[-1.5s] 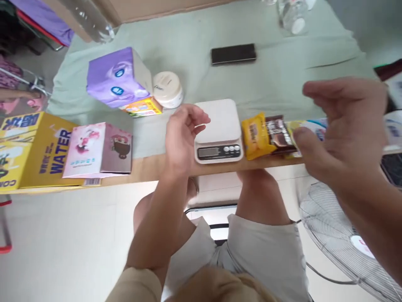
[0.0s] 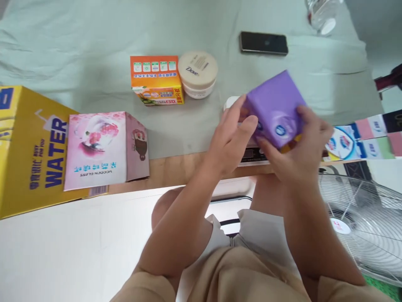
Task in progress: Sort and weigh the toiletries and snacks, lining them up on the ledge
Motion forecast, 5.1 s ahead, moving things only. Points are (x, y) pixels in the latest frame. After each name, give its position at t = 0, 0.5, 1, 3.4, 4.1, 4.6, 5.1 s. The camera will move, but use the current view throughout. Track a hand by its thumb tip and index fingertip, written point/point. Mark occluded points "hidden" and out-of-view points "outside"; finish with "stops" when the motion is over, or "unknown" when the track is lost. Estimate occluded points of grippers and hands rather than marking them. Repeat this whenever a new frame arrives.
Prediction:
purple tissue pack: (275, 109) (274, 106) (276, 100) (358, 97) stops
cream Dove jar: (198, 74) (198, 74) (198, 74) (198, 74) (196, 76) (261, 95) (269, 106)
left hand: (252, 114)/(254, 102) (243, 111)/(252, 114) (254, 110)/(264, 108) (292, 98)/(294, 111) (175, 104)/(195, 92) (226, 81)/(246, 85) (248, 84)/(246, 86)
right hand: (254, 147)/(296, 110) (277, 141)/(303, 104) (275, 117)/(286, 97) unknown

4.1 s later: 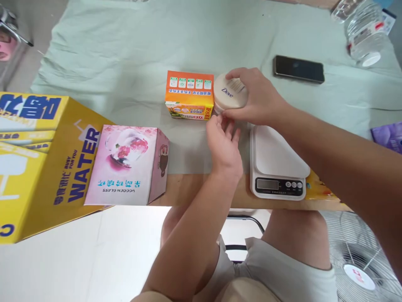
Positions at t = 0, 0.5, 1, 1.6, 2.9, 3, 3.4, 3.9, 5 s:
cream Dove jar: (230, 94) (310, 129) (316, 142) (312, 141) outside (398, 130) (389, 134) (381, 139) (381, 139)
orange soap pack: (189, 94) (189, 94) (189, 94) (189, 94) (189, 94) (189, 94) (189, 94) (189, 94) (200, 100)
left hand: (205, 119)/(225, 109) (272, 110)/(292, 115) (297, 117)/(288, 115) (330, 136)/(305, 110) outside outside outside (306, 133)/(283, 135) (193, 116)/(183, 105)
right hand: (226, 115)/(223, 82) (281, 149)/(301, 107) outside outside outside outside outside outside unknown

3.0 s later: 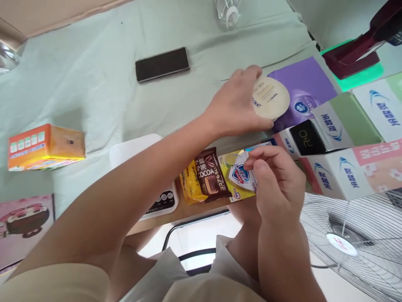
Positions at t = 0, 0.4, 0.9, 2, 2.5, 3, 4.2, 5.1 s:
cream Dove jar: (269, 100) (267, 107) (267, 112) stops
orange soap pack: (45, 147) (45, 147) (45, 147) (63, 153) (32, 171) (120, 167) (133, 158) (211, 108)
left hand: (268, 125)/(266, 87) (265, 139)/(271, 92) (46, 197)/(62, 192) (28, 185)/(25, 175) outside (30, 230)/(64, 191) (129, 200)/(67, 152) (206, 130)/(184, 92)
right hand: (254, 160)/(248, 159) (241, 158)/(239, 159) (178, 208)/(173, 210) unknown

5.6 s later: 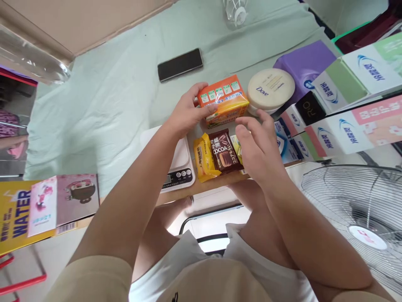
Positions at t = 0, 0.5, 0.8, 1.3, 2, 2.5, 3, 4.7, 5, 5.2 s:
pink glass cup box: (63, 202) (63, 202) (63, 202) (63, 202) (72, 202) (78, 186) (135, 151) (107, 136) (160, 40) (222, 10)
left hand: (219, 107)/(211, 86) (197, 107)/(184, 85) (80, 182)/(90, 180) unknown
right hand: (236, 122)/(233, 123) (233, 127)/(231, 123) (189, 165)/(185, 150) (82, 236)/(70, 213) (91, 231)/(62, 196) (115, 214)/(83, 169) (154, 174)/(153, 126) (125, 169)/(127, 142) (228, 92)/(218, 99) (233, 103)/(235, 96)

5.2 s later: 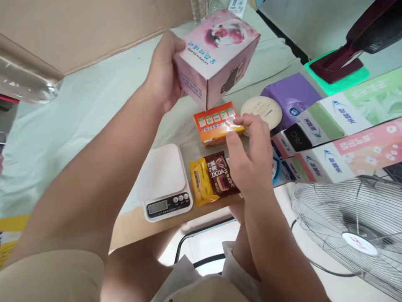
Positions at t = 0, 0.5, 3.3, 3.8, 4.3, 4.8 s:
pink glass cup box: (217, 57) (236, 78) (232, 83) stops
large yellow WATER box: hidden hidden (45, 232) (122, 193) (129, 187) (88, 159)
left hand: (183, 44)/(204, 53) (219, 63)/(227, 71) (86, 255)/(25, 233) (117, 242)/(95, 208) (117, 229)/(123, 187) (66, 192)/(76, 164)
right hand: (230, 135)/(232, 127) (230, 137)/(235, 123) (48, 237)/(51, 172) (148, 170)/(157, 142) (136, 191)/(148, 159) (81, 249)/(132, 140)

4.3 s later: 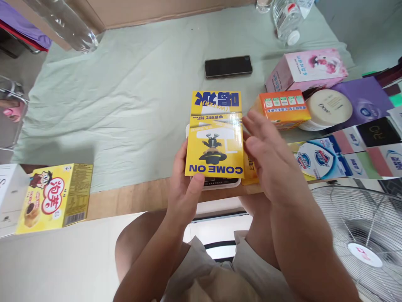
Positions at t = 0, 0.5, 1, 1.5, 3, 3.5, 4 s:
large yellow WATER box: (215, 136) (229, 82) (227, 60) (232, 75) (244, 86) stops
small yellow cream puff box: (55, 197) (55, 197) (55, 197) (55, 197) (55, 197) (60, 191) (4, 208)
left hand: (201, 173)/(193, 140) (194, 113)/(190, 94) (195, 29)/(219, 41) (209, 28)/(215, 49) outside unknown
right hand: (242, 135)/(239, 113) (253, 155)/(253, 82) (363, 110)/(327, 59) (279, 117)/(280, 91) (127, 216)/(120, 200) (64, 193)/(59, 176) (76, 203)/(58, 172)

